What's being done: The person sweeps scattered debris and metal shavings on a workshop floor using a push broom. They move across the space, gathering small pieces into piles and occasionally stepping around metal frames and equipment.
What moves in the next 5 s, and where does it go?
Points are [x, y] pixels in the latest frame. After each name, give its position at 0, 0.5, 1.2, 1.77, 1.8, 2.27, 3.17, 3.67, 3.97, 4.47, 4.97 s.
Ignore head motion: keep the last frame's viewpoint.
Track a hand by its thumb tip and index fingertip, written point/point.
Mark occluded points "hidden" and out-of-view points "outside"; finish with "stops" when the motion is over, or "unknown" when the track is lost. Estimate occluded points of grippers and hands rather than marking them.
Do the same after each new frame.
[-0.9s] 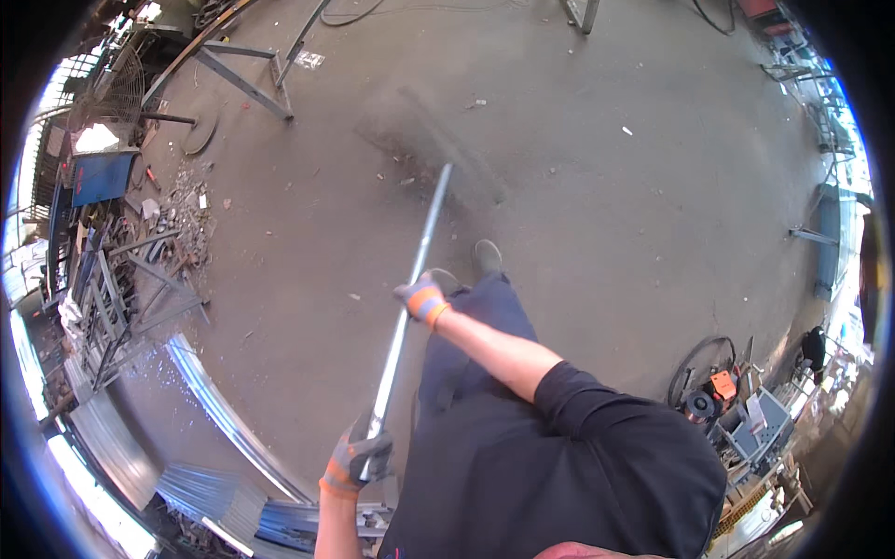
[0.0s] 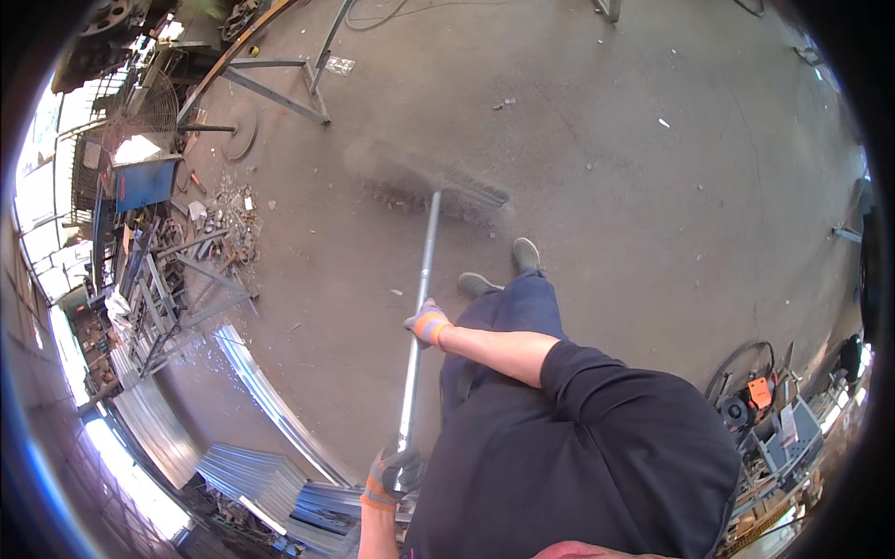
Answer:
push broom with metal handle: [428, 254] [498, 231] [462, 253] [491, 257] [494, 255] [478, 248] [437, 224] [410, 232] [382, 208] [302, 256] [259, 285]
left hand: [408, 449]/[411, 428] [414, 374]/[412, 378] [414, 410]/[410, 396] [444, 424]/[440, 419] [443, 424]/[440, 419] [450, 423]/[446, 418] [428, 392]/[424, 386] [430, 396]/[422, 394] [382, 338]/[377, 342] [285, 378]/[290, 381] [245, 411]/[245, 409]
right hand: [408, 326]/[423, 316] [476, 290]/[481, 283] [445, 305]/[468, 289] [473, 317]/[499, 298] [475, 317]/[501, 298] [468, 313]/[493, 292] [436, 280]/[451, 263] [422, 279]/[439, 257] [406, 234]/[407, 230] [330, 280]/[333, 275] [265, 319]/[279, 312]

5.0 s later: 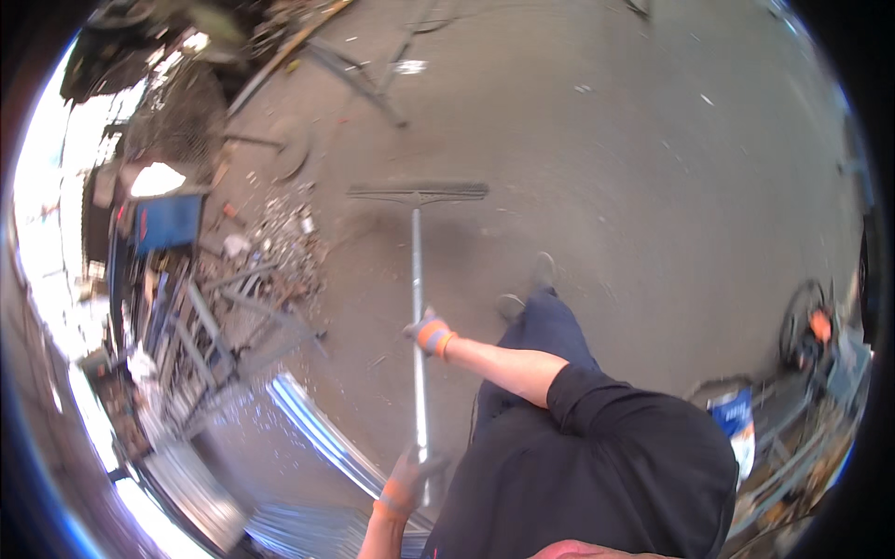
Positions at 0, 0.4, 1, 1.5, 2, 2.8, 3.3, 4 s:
push broom with metal handle: [417, 277] [583, 260] [491, 251] [374, 279] [486, 235] [276, 308] [413, 341] [305, 312]
left hand: [442, 457]/[434, 455] [473, 424]/[465, 404] [391, 361]/[403, 340] [313, 425]/[319, 416] [387, 338]/[394, 338] [252, 419]/[257, 413] [296, 425]/[307, 416] [240, 396]/[250, 389]
right hand: [409, 331]/[422, 321] [537, 285]/[534, 291] [474, 289]/[474, 285] [360, 314]/[363, 312] [474, 251]/[479, 249] [283, 339]/[289, 333] [399, 351]/[404, 347] [320, 337]/[322, 334]

